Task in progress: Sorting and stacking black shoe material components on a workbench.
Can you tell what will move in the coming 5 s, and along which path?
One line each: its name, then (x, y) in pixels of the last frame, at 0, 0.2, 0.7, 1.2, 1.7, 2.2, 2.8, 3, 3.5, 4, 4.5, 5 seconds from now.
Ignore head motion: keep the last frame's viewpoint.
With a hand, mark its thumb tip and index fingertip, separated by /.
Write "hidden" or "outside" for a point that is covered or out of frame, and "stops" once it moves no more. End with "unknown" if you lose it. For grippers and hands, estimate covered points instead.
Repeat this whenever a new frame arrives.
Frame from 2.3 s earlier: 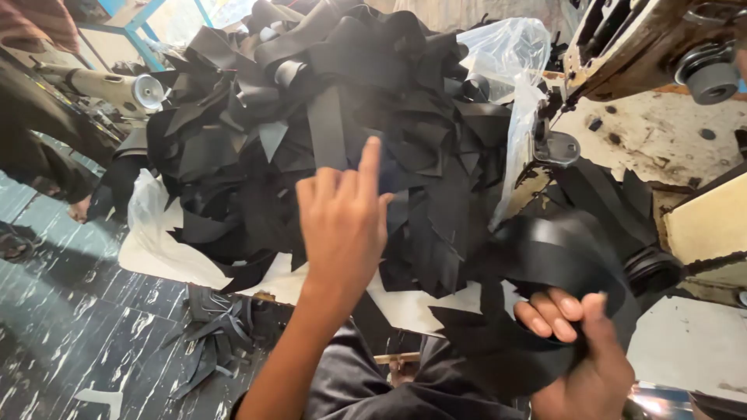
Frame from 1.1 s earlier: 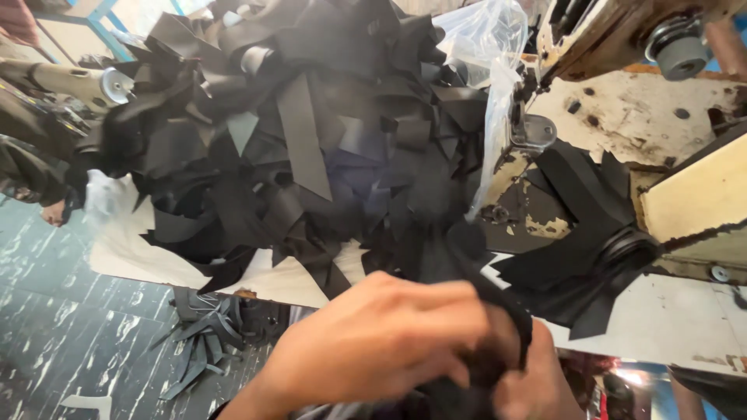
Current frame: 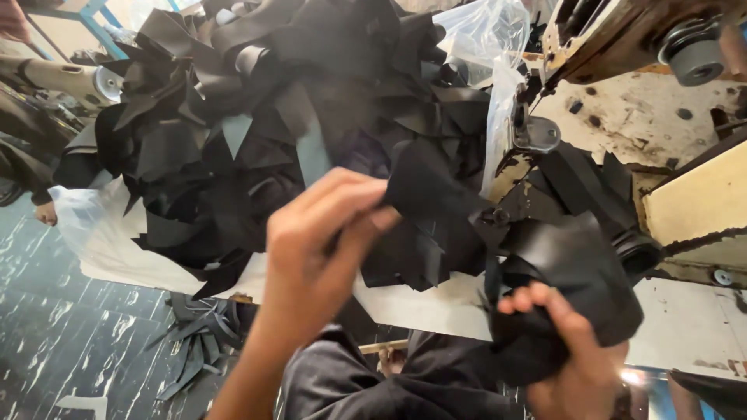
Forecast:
bundle of black shoe material strips: (566, 286) (509, 287) (506, 275) (549, 282) (511, 278) (524, 280) (507, 269) (490, 279) (495, 273) (523, 280) (526, 306) (640, 231)
left hand: (393, 219)/(405, 192) (440, 280)/(442, 256) (492, 331)/(505, 312) (418, 310)/(428, 294) (394, 293)/(398, 272) (385, 270)/(395, 268) (487, 390)/(504, 375) (431, 290)/(452, 271) (459, 299)/(468, 274) (422, 347)/(438, 301) (430, 316)/(399, 206) (538, 361)/(527, 280)
right hand: (556, 307)/(567, 271) (499, 309)/(490, 286) (532, 305)/(513, 291) (624, 277)/(572, 266) (514, 259)/(496, 281) (479, 302)/(541, 253) (507, 265)/(500, 288) (494, 271)/(477, 305) (495, 295)/(491, 285) (530, 264)/(529, 261) (518, 355)/(506, 340) (721, 199)/(698, 167)

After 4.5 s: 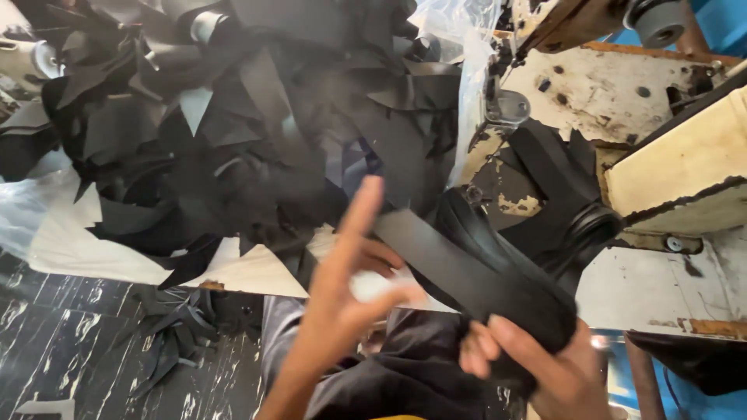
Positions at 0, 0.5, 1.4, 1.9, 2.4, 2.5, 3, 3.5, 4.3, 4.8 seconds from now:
bundle of black shoe material strips: (508, 286) (616, 206) (517, 255) stops
bundle of black shoe material strips: hidden hidden hidden hidden hidden hidden (269, 215) (331, 266) (289, 188) (346, 223)
left hand: (412, 300)/(376, 189) (519, 339)/(507, 260) (318, 180)/(311, 160) (325, 267)/(317, 251) (246, 202)/(254, 159) (251, 191)/(260, 162) (211, 193)/(240, 191) (311, 272)/(312, 258) (226, 206)/(218, 205) (348, 309)/(334, 264)
right hand: (500, 333)/(487, 320) (691, 172)/(669, 141) (437, 222)/(435, 214) (318, 228)/(324, 236) (363, 212)/(374, 195) (353, 223)/(354, 208) (288, 225)/(294, 207) (307, 272)/(293, 226) (301, 269)/(275, 243) (344, 285)/(346, 238)

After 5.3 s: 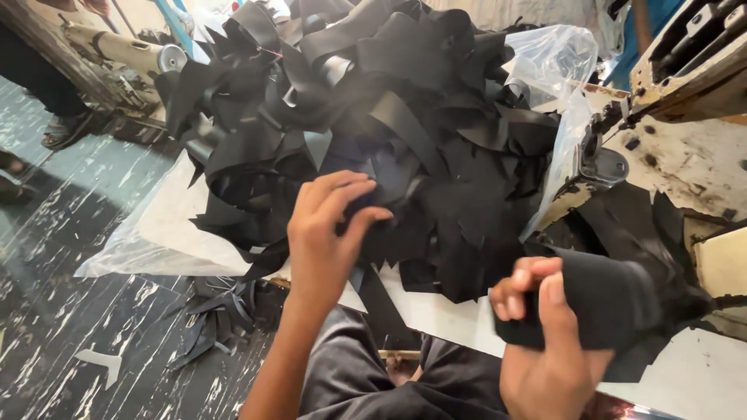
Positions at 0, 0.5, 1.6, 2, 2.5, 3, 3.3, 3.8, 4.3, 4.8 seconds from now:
bundle of black shoe material strips: (578, 303) (535, 291) (490, 276) (509, 248) (513, 265) (534, 262) (559, 274) (569, 288) (542, 307) (532, 301)
left hand: (383, 212)/(371, 187) (329, 174)/(327, 171) (450, 279)/(504, 227) (477, 299)/(498, 262) (462, 283)/(432, 242) (410, 273)/(398, 205) (407, 264)/(385, 189) (419, 263)/(388, 190) (418, 386)/(437, 353) (277, 227)/(270, 204)
right hand: (550, 288)/(542, 270) (500, 272)/(480, 264) (509, 280)/(452, 282) (553, 263)/(532, 240) (503, 263)/(493, 239) (515, 251)/(485, 256) (519, 256)/(502, 245) (594, 276)/(530, 250) (552, 289)/(516, 293) (530, 273)/(510, 291)

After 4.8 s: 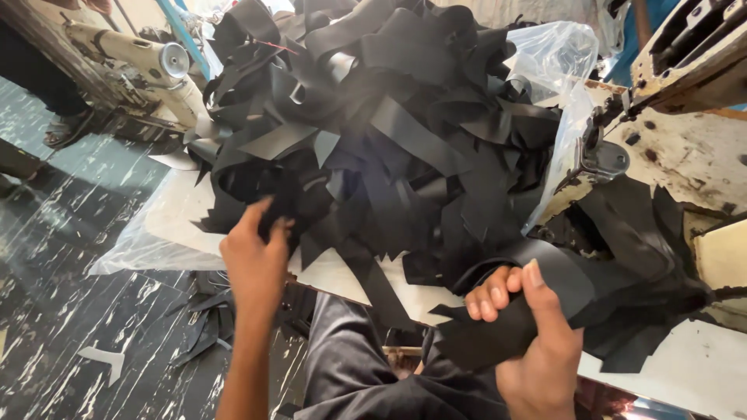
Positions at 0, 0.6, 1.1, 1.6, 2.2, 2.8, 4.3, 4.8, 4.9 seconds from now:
bundle of black shoe material strips: (537, 301) (466, 281) (454, 305) (457, 323) (558, 331) (498, 310) (577, 322) (541, 307) (534, 304)
left hand: (279, 226)/(273, 204) (435, 349)/(422, 298) (389, 299)/(371, 278) (445, 390)/(452, 317) (360, 316)/(359, 287) (431, 326)/(435, 318) (398, 222)/(354, 202) (402, 245)/(386, 235) (405, 237)/(391, 216)
right hand: (535, 272)/(515, 291) (419, 284)/(429, 255) (402, 349)/(414, 301) (438, 345)/(434, 322) (622, 318)/(584, 325) (451, 317)/(452, 309) (577, 323)/(538, 294) (515, 295)/(496, 288) (507, 293)/(490, 288)

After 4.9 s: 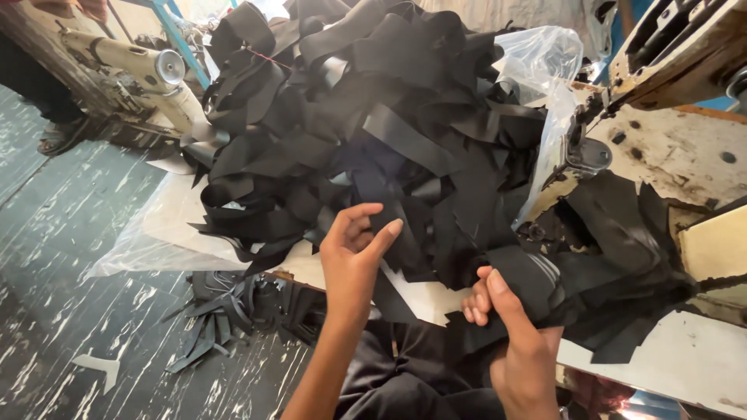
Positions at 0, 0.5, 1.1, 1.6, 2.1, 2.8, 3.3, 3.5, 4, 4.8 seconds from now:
bundle of black shoe material strips: (519, 289) (491, 281) (484, 284) (488, 287) (491, 285) (435, 272) (479, 284) (511, 296) (548, 305) (483, 312)
left hand: (395, 230)/(381, 211) (429, 306)/(419, 236) (384, 258)/(338, 238) (363, 250)/(354, 225) (359, 270)/(345, 235) (420, 332)/(434, 263) (336, 256)/(347, 223) (358, 246)/(362, 236) (366, 270)/(361, 238) (441, 316)/(449, 262)
right hand: (493, 280)/(477, 276) (451, 288)/(451, 268) (447, 281)/(441, 284) (451, 280)/(447, 282) (455, 280)/(451, 282) (408, 300)/(411, 261) (497, 269)/(466, 275) (549, 280)/(513, 285) (521, 296)/(515, 280) (436, 330)/(442, 300)

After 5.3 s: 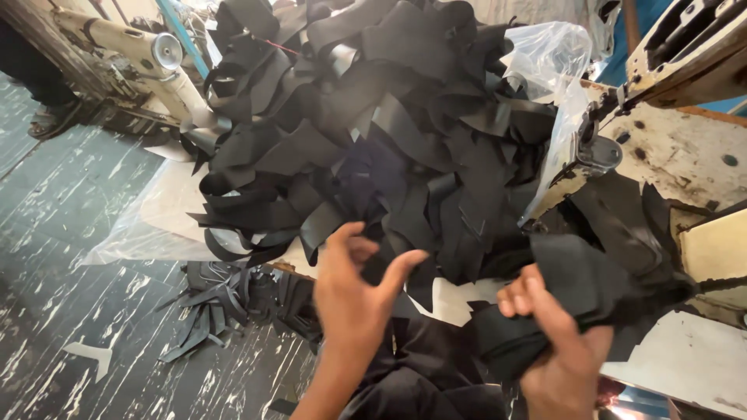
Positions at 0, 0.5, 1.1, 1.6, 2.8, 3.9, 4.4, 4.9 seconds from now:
bundle of black shoe material strips: (566, 297) (491, 275) (550, 318) (571, 304) (530, 286) (527, 285) (506, 292) (572, 297)
left hand: (419, 258)/(359, 230) (459, 303)/(469, 247) (432, 268)/(423, 230) (404, 255)/(398, 228) (429, 296)/(437, 219) (447, 331)/(472, 240) (450, 278)/(465, 239) (331, 234)/(352, 217)
right hand: (533, 292)/(540, 271) (459, 285)/(459, 266) (569, 345)/(522, 344) (563, 296)/(570, 274) (504, 302)/(498, 296) (502, 295)/(533, 262) (486, 304)/(498, 281) (589, 294)/(590, 259)

